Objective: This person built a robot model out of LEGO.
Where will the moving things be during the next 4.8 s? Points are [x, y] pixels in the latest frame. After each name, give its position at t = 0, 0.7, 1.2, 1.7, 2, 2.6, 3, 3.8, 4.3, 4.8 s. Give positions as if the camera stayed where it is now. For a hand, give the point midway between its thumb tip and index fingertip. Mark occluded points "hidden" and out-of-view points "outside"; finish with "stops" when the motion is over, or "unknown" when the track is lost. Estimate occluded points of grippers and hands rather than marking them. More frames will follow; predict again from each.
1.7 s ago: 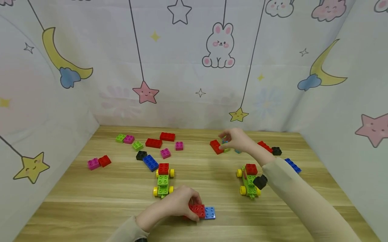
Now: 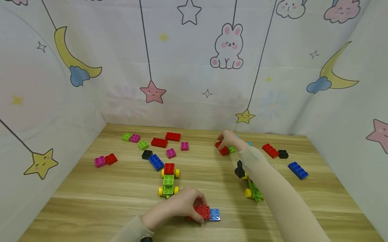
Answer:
long red brick: [222, 149] [219, 150] [219, 149] [214, 151] [211, 151] [209, 152] [209, 152] [207, 136] [211, 150] [214, 180]
right hand: [214, 143] [211, 144] [212, 147] [207, 148] [204, 149] [204, 152] [203, 151] [200, 137] [203, 150] [206, 181]

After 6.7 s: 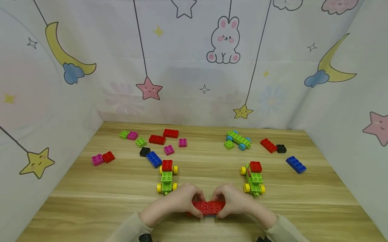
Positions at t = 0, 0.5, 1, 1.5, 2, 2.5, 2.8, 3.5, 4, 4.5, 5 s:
long red brick: [218, 208] [217, 208] [217, 208] [217, 208] [217, 208] [217, 208] [216, 208] [216, 208] [214, 208] [211, 208] [212, 197]
red brick with light blue plate: [201, 208] [200, 208] [201, 208] [200, 208] [200, 208] [200, 208] [200, 208] [199, 208] [195, 209] [194, 209] [195, 198]
left hand: [200, 209] [200, 209] [200, 209] [200, 209] [200, 209] [200, 210] [200, 209] [199, 209] [191, 210] [192, 210] [195, 199]
right hand: [212, 209] [212, 210] [212, 209] [212, 209] [207, 207] [206, 207] [205, 207] [206, 207] [203, 208] [201, 208] [202, 199]

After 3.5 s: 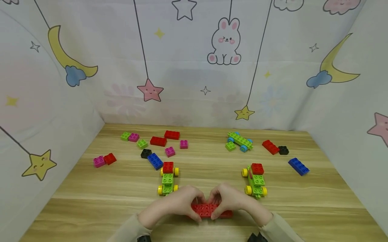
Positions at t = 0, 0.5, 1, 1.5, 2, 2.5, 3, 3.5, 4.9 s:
long red brick: [218, 210] [215, 211] [212, 211] [213, 199] [210, 186] [206, 177] [209, 172] stops
red brick with light blue plate: [200, 210] [196, 212] [194, 211] [196, 200] [192, 187] [191, 177] [191, 173] [194, 171] [194, 171]
left hand: [200, 211] [192, 213] [193, 212] [196, 201] [195, 187] [191, 177] [187, 171] [173, 160] [170, 167]
right hand: [207, 209] [204, 210] [202, 210] [203, 201] [198, 188] [193, 179] [191, 173] stops

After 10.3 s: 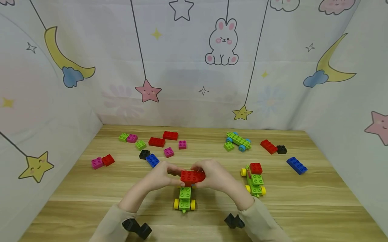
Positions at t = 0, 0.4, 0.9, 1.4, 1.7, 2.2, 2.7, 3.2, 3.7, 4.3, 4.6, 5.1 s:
long red brick: [204, 176] hidden hidden hidden hidden [214, 179] [214, 179] [214, 179] [214, 179] [214, 179] [214, 178] [213, 176]
green brick car with yellow wheels and red top: [255, 179] [255, 179] [255, 179] [255, 179] [255, 179] [255, 179] [255, 179] [255, 179] [255, 179] [255, 180] [249, 179] [233, 186]
left hand: [183, 178] [183, 178] [183, 177] [184, 178] [184, 178] [189, 174] [201, 164] [213, 169] [215, 175] [211, 178] stops
right hand: [190, 177] [187, 177] [186, 176] [186, 177] [186, 176] [198, 166] [229, 156] [243, 156] [250, 163] [249, 167] [243, 166] [226, 171]

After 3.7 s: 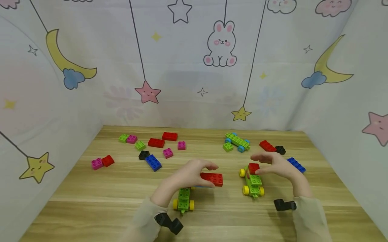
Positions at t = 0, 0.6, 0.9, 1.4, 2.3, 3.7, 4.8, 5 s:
green brick car with yellow wheels and red top: [253, 180] [253, 180] [247, 179] [231, 186] [221, 191] stops
right hand: [248, 164] [248, 167] [241, 166] [225, 172] [215, 178] [213, 177] [215, 174] [215, 175]

